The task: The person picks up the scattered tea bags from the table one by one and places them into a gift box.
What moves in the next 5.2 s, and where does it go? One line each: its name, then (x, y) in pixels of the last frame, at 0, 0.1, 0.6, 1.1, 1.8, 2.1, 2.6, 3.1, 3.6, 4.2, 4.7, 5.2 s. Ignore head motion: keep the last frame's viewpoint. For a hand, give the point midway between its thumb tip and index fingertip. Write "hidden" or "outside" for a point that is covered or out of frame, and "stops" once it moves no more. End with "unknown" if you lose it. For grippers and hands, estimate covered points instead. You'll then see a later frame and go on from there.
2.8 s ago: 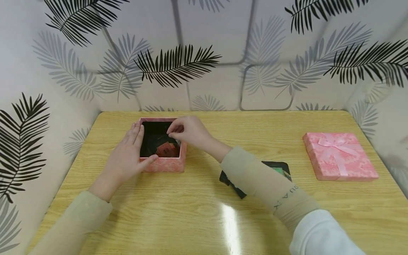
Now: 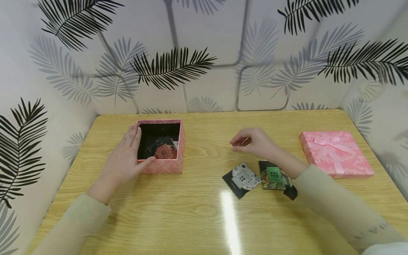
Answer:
white and black tea bag: (242, 180) (242, 180) (242, 180) (242, 180) (242, 180) (242, 180) (242, 180) (238, 168) (228, 153) (205, 133) (184, 117) (165, 122)
right hand: (231, 145) (233, 147) (240, 157) (241, 162) (239, 168) (240, 169) (241, 161) (240, 149) (228, 137) (209, 117) (190, 101) (174, 107)

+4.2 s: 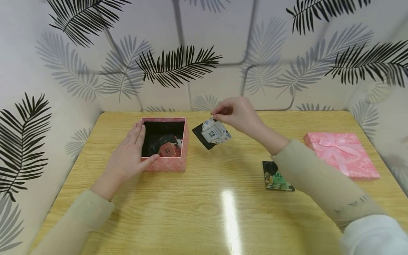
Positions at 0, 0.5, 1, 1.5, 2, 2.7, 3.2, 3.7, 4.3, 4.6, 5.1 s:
white and black tea bag: (212, 132) (191, 116) (171, 121) (165, 133) (166, 143) (170, 148) stops
right hand: (214, 117) (195, 100) (179, 105) (172, 117) (171, 128) (176, 130) (190, 127) (215, 131) (245, 137) (257, 142) (270, 152)

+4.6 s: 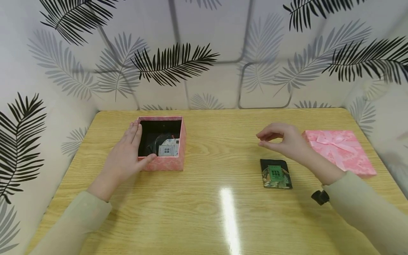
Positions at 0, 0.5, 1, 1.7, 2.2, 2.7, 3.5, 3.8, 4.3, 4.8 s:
green and black tea bag: (276, 174) (276, 174) (276, 174) (279, 174) (276, 170) (273, 160) (251, 137) (236, 130) (208, 121) (180, 117)
right hand: (254, 140) (267, 150) (269, 159) (267, 166) (267, 162) (267, 147) (249, 125) (236, 119) (211, 109) (186, 105)

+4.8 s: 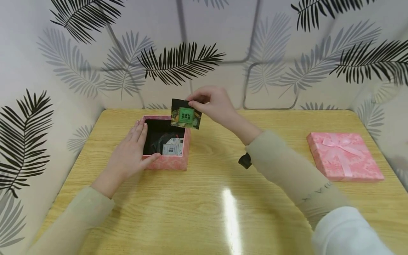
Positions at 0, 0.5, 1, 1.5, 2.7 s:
green and black tea bag: (186, 114) (168, 124) (167, 138) (169, 145) (172, 148)
right hand: (191, 104) (176, 113) (172, 128) (172, 135) (171, 136)

